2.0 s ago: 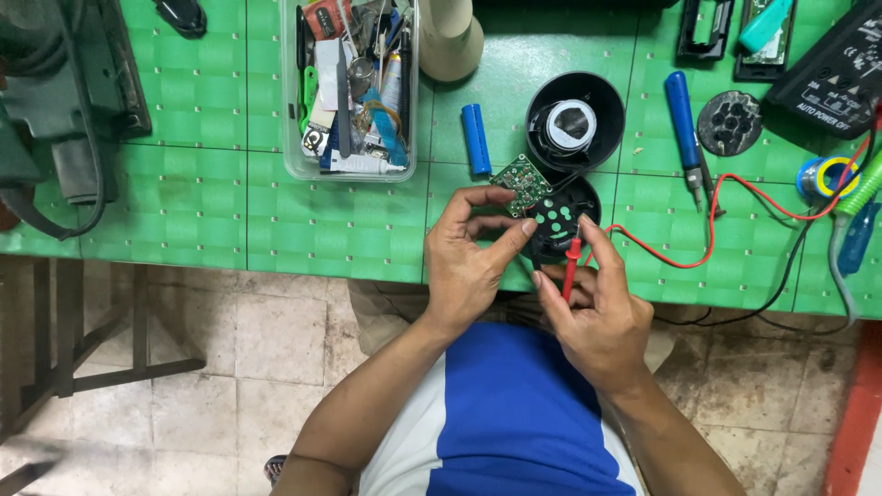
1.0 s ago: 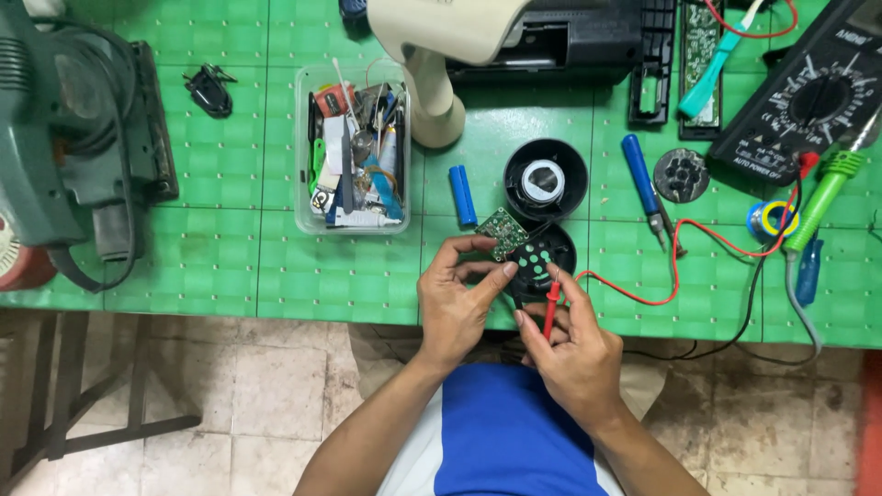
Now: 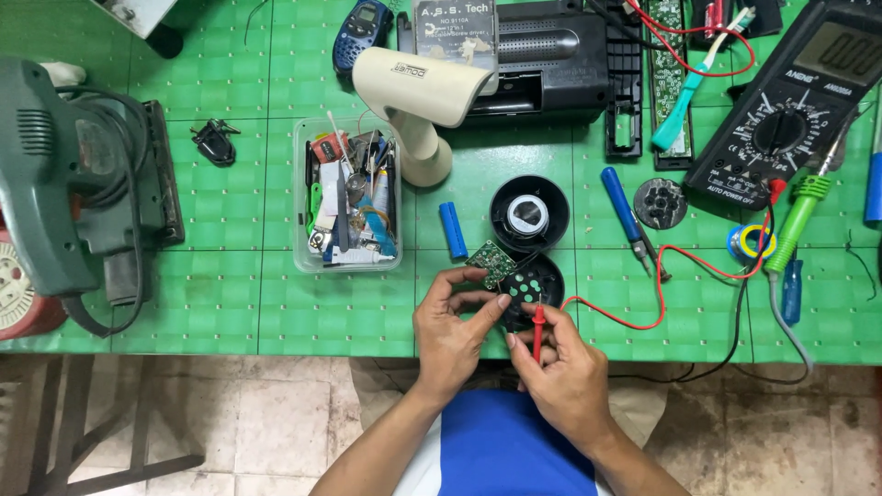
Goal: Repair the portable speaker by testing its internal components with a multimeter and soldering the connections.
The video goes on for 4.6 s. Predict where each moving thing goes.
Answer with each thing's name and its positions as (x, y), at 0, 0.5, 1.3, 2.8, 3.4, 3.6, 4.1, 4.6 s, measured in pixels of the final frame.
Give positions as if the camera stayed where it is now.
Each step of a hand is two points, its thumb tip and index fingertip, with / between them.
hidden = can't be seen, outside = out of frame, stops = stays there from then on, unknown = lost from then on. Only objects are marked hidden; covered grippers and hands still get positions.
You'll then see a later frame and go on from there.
red multimeter probe: (537, 335) (534, 335) (532, 335) (553, 342) (549, 348) (540, 349) (605, 340) (579, 300)
black multimeter probe: (510, 329) (508, 329) (507, 330) (526, 327) (525, 334) (516, 340) (479, 329) (484, 315)
left hand: (506, 295)/(483, 276) (510, 302)/(485, 275) (506, 302)/(484, 277) (493, 282)/(463, 277) (503, 338)/(513, 321) (505, 336)/(514, 319) (495, 313)/(490, 305) (503, 296)/(495, 291)
right hand: (511, 340)/(525, 308) (509, 341)/(524, 312) (508, 341)/(518, 314) (533, 350)/(534, 344) (523, 355)/(529, 344) (516, 359)/(520, 345) (584, 328)/(583, 313) (575, 295)/(566, 279)

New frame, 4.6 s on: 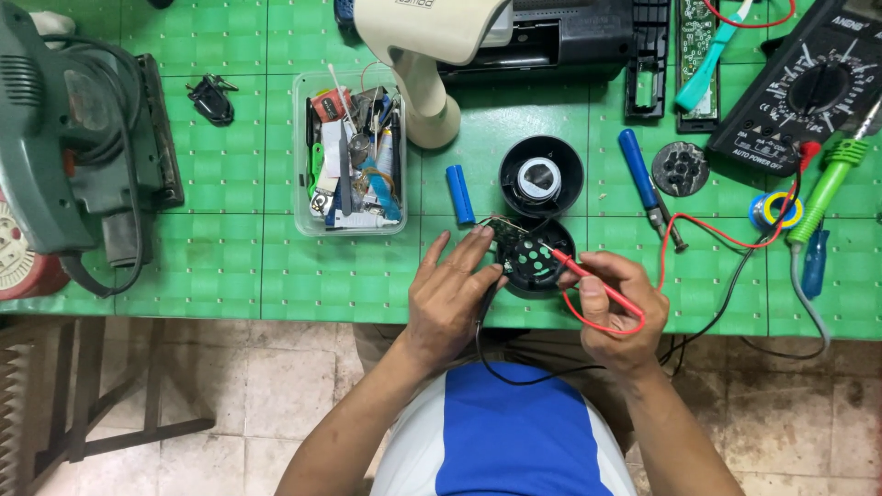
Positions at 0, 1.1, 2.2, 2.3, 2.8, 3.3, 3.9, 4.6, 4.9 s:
red multimeter probe: (590, 280) (575, 277) (574, 272) stops
black multimeter probe: (489, 293) (489, 284) stops
left hand: (509, 274)/(501, 269) (512, 262)/(508, 256) stops
right hand: (585, 274)/(576, 258) (568, 267)/(565, 261) (564, 266)/(561, 259) (564, 265)/(561, 257) (556, 258)/(552, 250) stops

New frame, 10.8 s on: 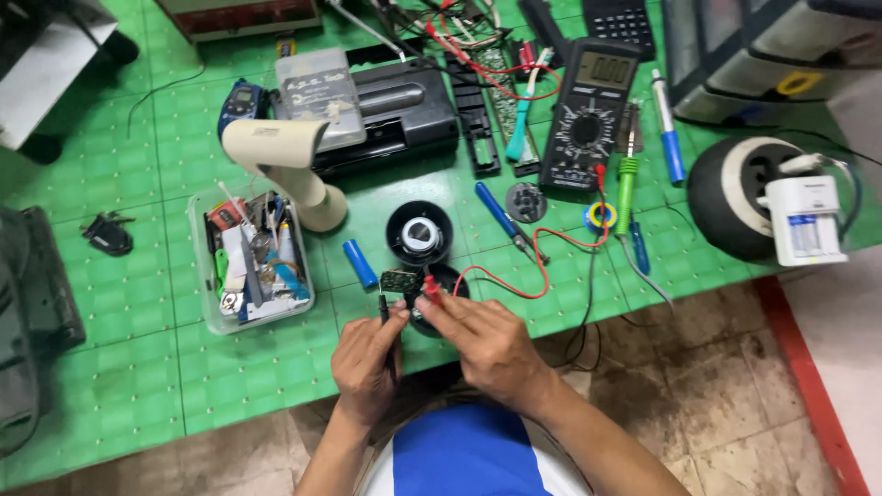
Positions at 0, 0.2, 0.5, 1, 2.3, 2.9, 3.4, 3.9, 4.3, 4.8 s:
red multimeter probe: (438, 298) (432, 305) (408, 323) (376, 340) (356, 362) (355, 364) (354, 363) (357, 364) (357, 364) (364, 361)
black multimeter probe: (386, 325) (394, 327) (387, 329) (375, 333) (360, 347) (359, 349) (356, 347) (359, 346) (360, 346) (366, 343)
grey power plug with cord: hidden hidden hidden hidden hidden hidden (686, 377) (728, 384) (705, 384) (687, 377)
left hand: (398, 338)/(405, 315) (389, 338)/(411, 315) (414, 355)/(415, 326) (388, 346)/(395, 341) (373, 366)/(380, 357) (372, 367)/(379, 359) (372, 364)/(379, 356) (375, 367)/(380, 358) stops
right hand: (456, 331)/(421, 306) (456, 343)/(415, 311) (434, 373)/(393, 329) (582, 271)/(575, 261) (599, 342)/(598, 325) (577, 335)/(573, 329) (689, 381)/(694, 366) (752, 373)/(778, 362) (727, 373)/(746, 356) (693, 361)/(700, 350)

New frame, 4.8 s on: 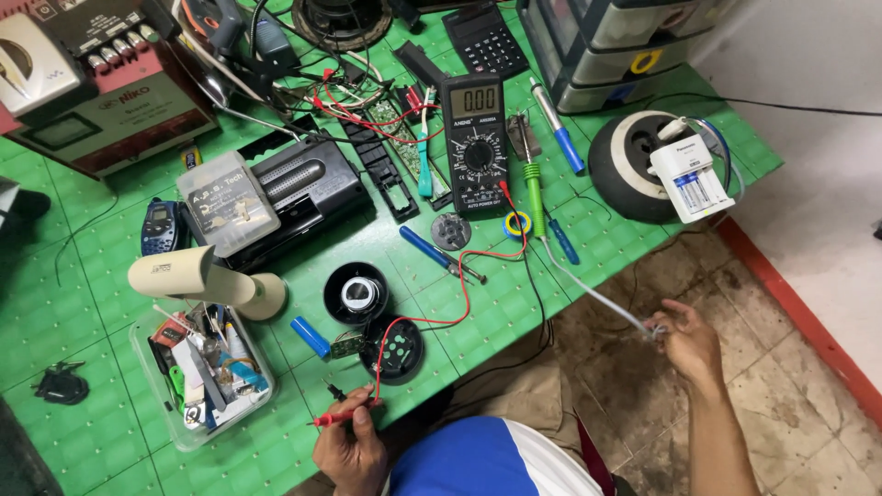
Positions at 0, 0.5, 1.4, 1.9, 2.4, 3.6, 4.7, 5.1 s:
grey power plug with cord: (657, 332) (716, 256) (828, 111) (797, 121) (759, 131) (781, 82) (696, 144) (659, 149)
right hand: (658, 316)/(662, 303) (757, 169)/(771, 159) (840, 135)/(843, 131) (836, 109)/(831, 111) (770, 124)/(781, 128) (798, 89)/(798, 69) (680, 146)/(687, 128) (658, 157)/(666, 127)

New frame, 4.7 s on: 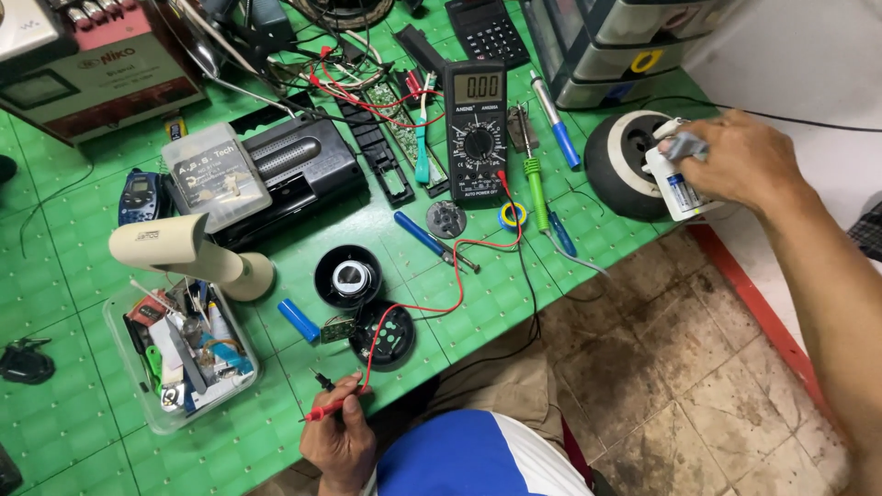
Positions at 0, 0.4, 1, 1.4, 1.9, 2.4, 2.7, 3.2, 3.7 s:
grey power plug with cord: (685, 146) (649, 149) (670, 142) (661, 163) (657, 155) (658, 153) (661, 151) (665, 151) (670, 144)
right hand: (670, 146)/(677, 130) (648, 157)/(657, 128) (653, 154)/(701, 137) (644, 187)/(659, 137) (644, 178)/(652, 139) (643, 171)/(659, 136) (645, 172)/(661, 133) (651, 173)/(665, 136) (650, 166)/(671, 131)

